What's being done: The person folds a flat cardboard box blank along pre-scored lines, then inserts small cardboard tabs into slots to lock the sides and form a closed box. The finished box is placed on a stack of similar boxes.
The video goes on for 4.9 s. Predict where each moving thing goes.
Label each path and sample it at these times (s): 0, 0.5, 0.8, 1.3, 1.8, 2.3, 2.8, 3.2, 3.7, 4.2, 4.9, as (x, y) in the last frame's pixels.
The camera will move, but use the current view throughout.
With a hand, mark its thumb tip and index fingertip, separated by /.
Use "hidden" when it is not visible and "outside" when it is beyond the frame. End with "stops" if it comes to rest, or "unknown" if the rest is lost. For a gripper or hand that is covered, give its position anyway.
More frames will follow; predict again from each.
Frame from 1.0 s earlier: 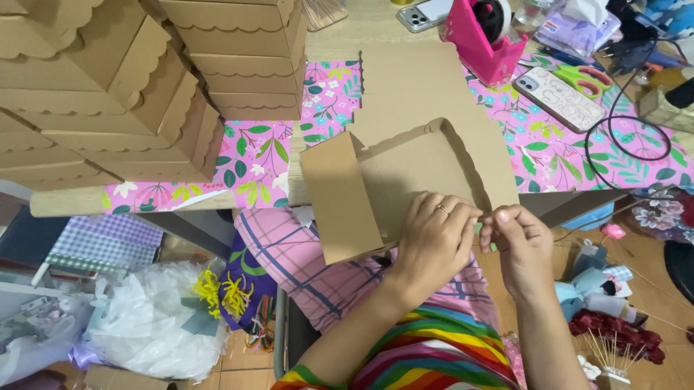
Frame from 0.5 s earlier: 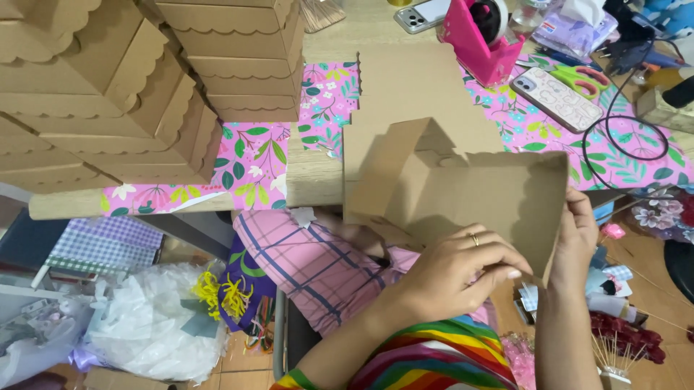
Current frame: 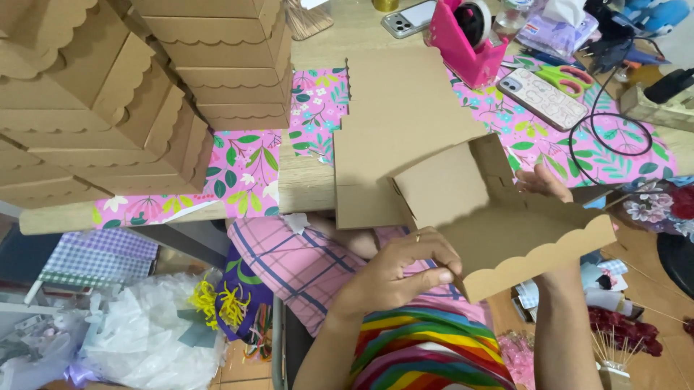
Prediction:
brown cardboard box with scalloped lid: (493, 220) (471, 199) (465, 202) (460, 206) (451, 194) (455, 200) (457, 205) stops
left hand: (446, 280)/(453, 276) (409, 235)/(404, 201) (408, 226)/(395, 202) (406, 214)/(399, 201) (398, 218)/(387, 179) (410, 249)/(399, 218) (417, 249)/(403, 217) (423, 248)/(405, 209) (431, 247)/(414, 206) (429, 247)/(420, 206) (434, 246)/(416, 193)
right hand: (515, 213)/(537, 171) (513, 232)/(522, 198) (506, 230)/(515, 191) (517, 215)/(519, 196) (496, 225)/(509, 196) (514, 239)/(516, 200) (513, 240)/(525, 210) (513, 240)/(526, 210) (512, 244)/(529, 213) stops

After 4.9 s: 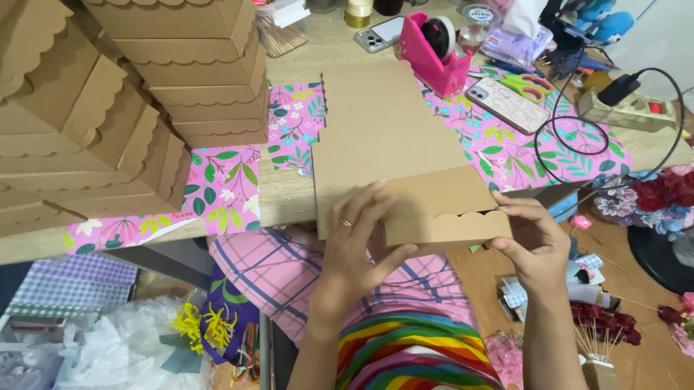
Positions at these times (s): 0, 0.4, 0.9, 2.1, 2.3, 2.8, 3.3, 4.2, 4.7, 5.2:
brown cardboard box with scalloped lid: (439, 211) (439, 212) (429, 222) (424, 230) (425, 236) (432, 250) (427, 258) (224, 185) (242, 184) (225, 183)
left hand: (416, 248)/(395, 198) (416, 255)/(406, 223) (404, 256)/(393, 211) (412, 261)/(373, 192) (409, 261)/(383, 200) (407, 260)/(392, 206) (400, 263)/(388, 210) (253, 234)/(244, 215) (263, 224)/(202, 232) (276, 224)/(214, 214)
right hand: (491, 243)/(505, 213) (490, 244)/(505, 213) (481, 248)/(494, 217) (478, 251)/(488, 223) (482, 253)/(490, 222) (492, 267)/(481, 189) (484, 261)/(487, 190) (461, 227)/(451, 204) stops

